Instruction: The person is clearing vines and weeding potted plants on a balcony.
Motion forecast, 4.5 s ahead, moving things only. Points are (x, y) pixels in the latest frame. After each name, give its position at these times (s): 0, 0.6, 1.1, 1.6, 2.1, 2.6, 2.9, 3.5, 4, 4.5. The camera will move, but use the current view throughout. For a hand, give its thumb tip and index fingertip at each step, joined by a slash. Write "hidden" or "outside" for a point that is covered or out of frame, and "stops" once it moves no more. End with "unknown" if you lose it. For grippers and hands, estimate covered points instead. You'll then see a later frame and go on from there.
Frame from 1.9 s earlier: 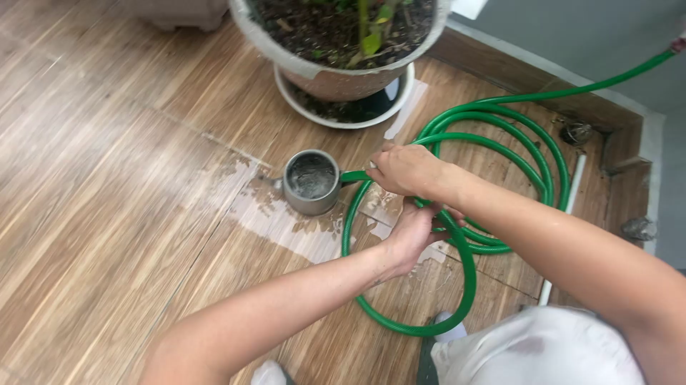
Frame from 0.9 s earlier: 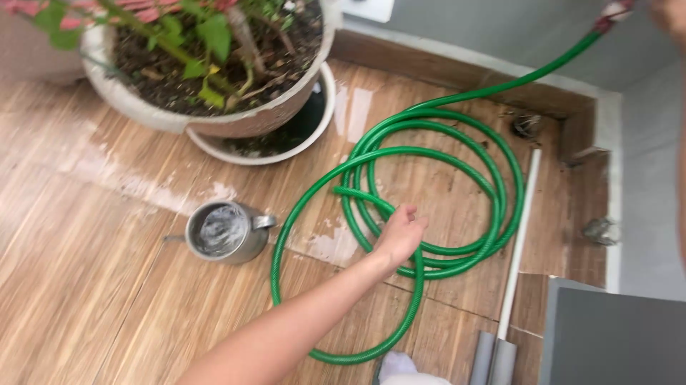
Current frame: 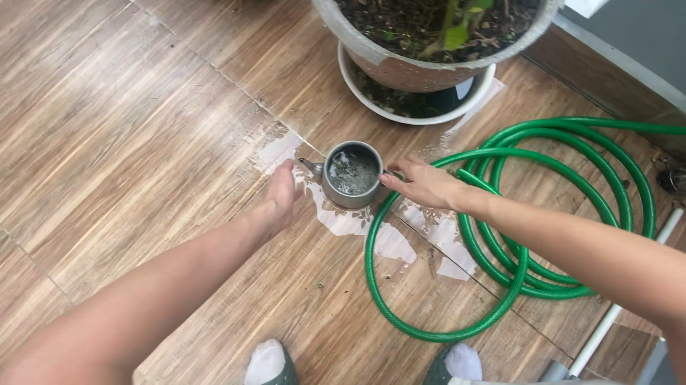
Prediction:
metal watering can: (353, 174) (323, 221) hidden hidden hidden hidden hidden hidden hidden hidden
left hand: (288, 161)/(290, 164) (294, 178)/(320, 173) outside/(157, 245) unknown
right hand: (383, 181)/(390, 163) (399, 181)/(411, 186) (497, 302)/(492, 303) unknown

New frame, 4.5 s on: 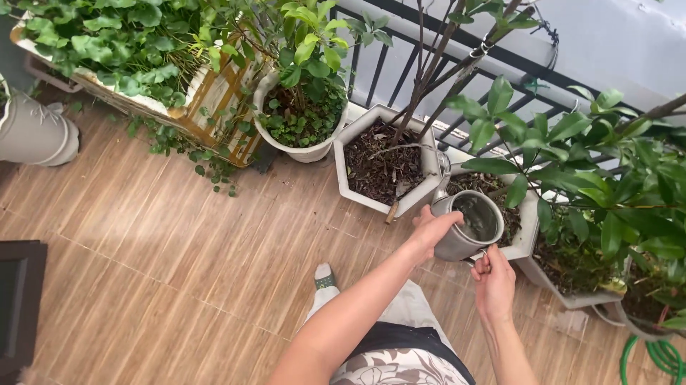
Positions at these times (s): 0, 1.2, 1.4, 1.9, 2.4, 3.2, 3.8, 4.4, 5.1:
metal watering can: (467, 225) (429, 223) (431, 215) (432, 204) (413, 211) (450, 207) (456, 216) (440, 227) (441, 239)
left hand: (461, 219)/(431, 208) (329, 208)/(332, 213) (330, 212)/(333, 216) (327, 214)/(330, 218) (327, 216)/(330, 220) (330, 216)/(333, 221) (351, 208)/(350, 212) (362, 212)/(361, 216) (360, 213)/(360, 218)
right hand: (495, 246)/(488, 258) (456, 240)/(449, 244) (458, 231)/(451, 234) (458, 218)/(455, 233) (440, 224)/(436, 235) (474, 222)/(467, 226) (481, 233)/(474, 234) (466, 241)/(463, 255) (469, 255)/(464, 269)

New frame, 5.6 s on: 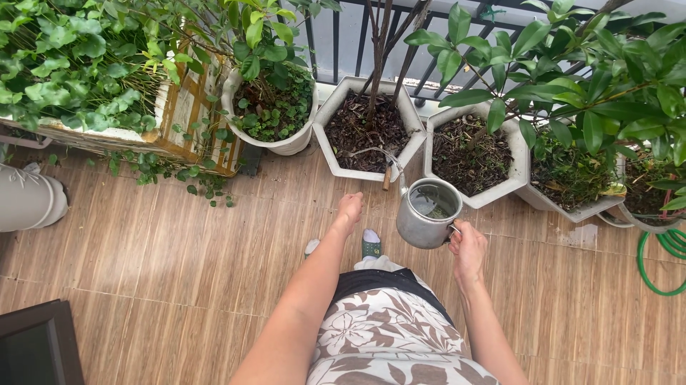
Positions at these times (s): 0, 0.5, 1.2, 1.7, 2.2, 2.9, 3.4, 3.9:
metal watering can: (428, 213) (441, 216) (428, 211) (439, 203) (426, 206) (426, 168) (413, 173) (436, 162)
right hand: (459, 222)/(457, 232) (470, 226)/(465, 234) (458, 218)/(452, 225) (468, 210)/(468, 223) (454, 209)/(455, 222) (454, 168)/(456, 185) (441, 171)/(444, 186) (465, 160)/(467, 176)

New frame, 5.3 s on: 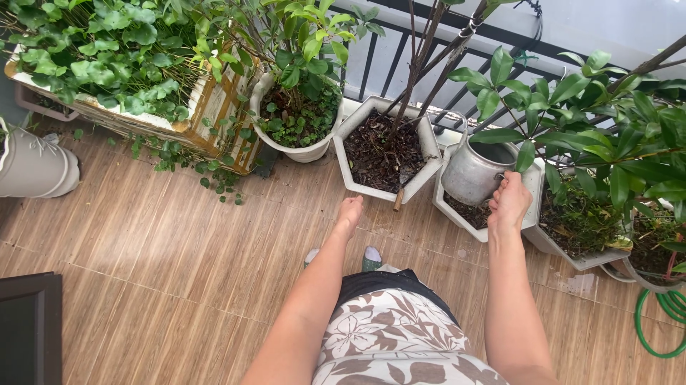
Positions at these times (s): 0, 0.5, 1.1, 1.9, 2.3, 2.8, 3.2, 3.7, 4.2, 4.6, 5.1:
metal watering can: (478, 169) (468, 180) (461, 188) (478, 200) (463, 208) (488, 207) (505, 199) (510, 205) (492, 217) (465, 216) (442, 210)
left hand: (361, 196)/(362, 201) (369, 196)/(368, 202) (375, 200)/(371, 203) stops
right hand: (509, 171)/(507, 185) (499, 182)/(498, 195) (491, 189)/(492, 203) (510, 204)/(509, 217) (494, 211)/(496, 225) (519, 211)/(516, 224) (535, 204)/(532, 216) (542, 210)/(538, 221) (522, 220)/(519, 232) (494, 218)/(493, 229) (470, 210)/(472, 225)

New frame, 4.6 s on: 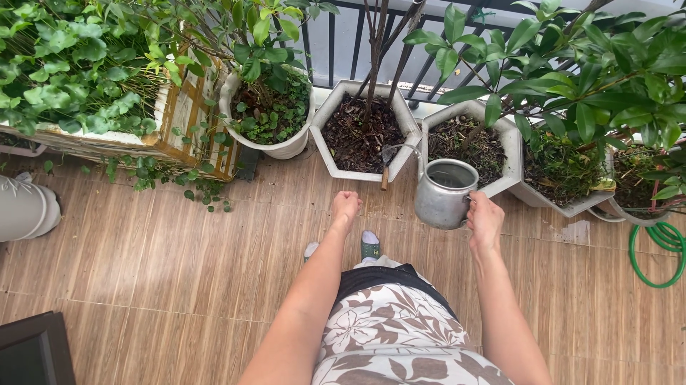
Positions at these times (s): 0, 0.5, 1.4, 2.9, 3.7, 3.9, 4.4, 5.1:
metal watering can: (446, 194) (422, 191) (449, 200) (426, 151) (451, 150) (458, 147) (431, 155) (463, 144)
right hand: (475, 192)/(475, 204) (450, 187)/(453, 202) (476, 196)/(477, 210) (454, 138)/(452, 152) (477, 136)/(472, 149) (484, 133)/(479, 145) (457, 140)/(455, 155) (490, 126)/(483, 139)

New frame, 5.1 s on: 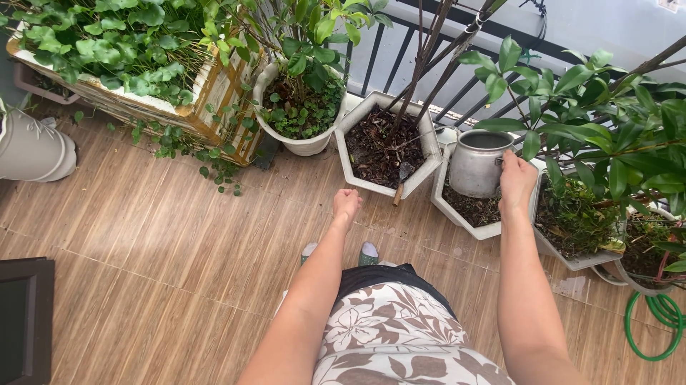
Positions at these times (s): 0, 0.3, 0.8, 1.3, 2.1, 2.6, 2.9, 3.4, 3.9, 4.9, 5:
metal watering can: (479, 164) (479, 148) (476, 126) (493, 122) (461, 138) (481, 156) (474, 157) (445, 160) (475, 165) (450, 177) (452, 175)
right hand: (508, 150)/(499, 162) (508, 130)/(500, 146) (506, 104)/(499, 123) (523, 98)/(513, 117) (488, 114)/(480, 134) (507, 130)/(500, 150) (499, 132)/(493, 153) (469, 138)/(465, 160) (498, 144)/(493, 165) (466, 153)/(464, 172) (466, 151)/(466, 169)

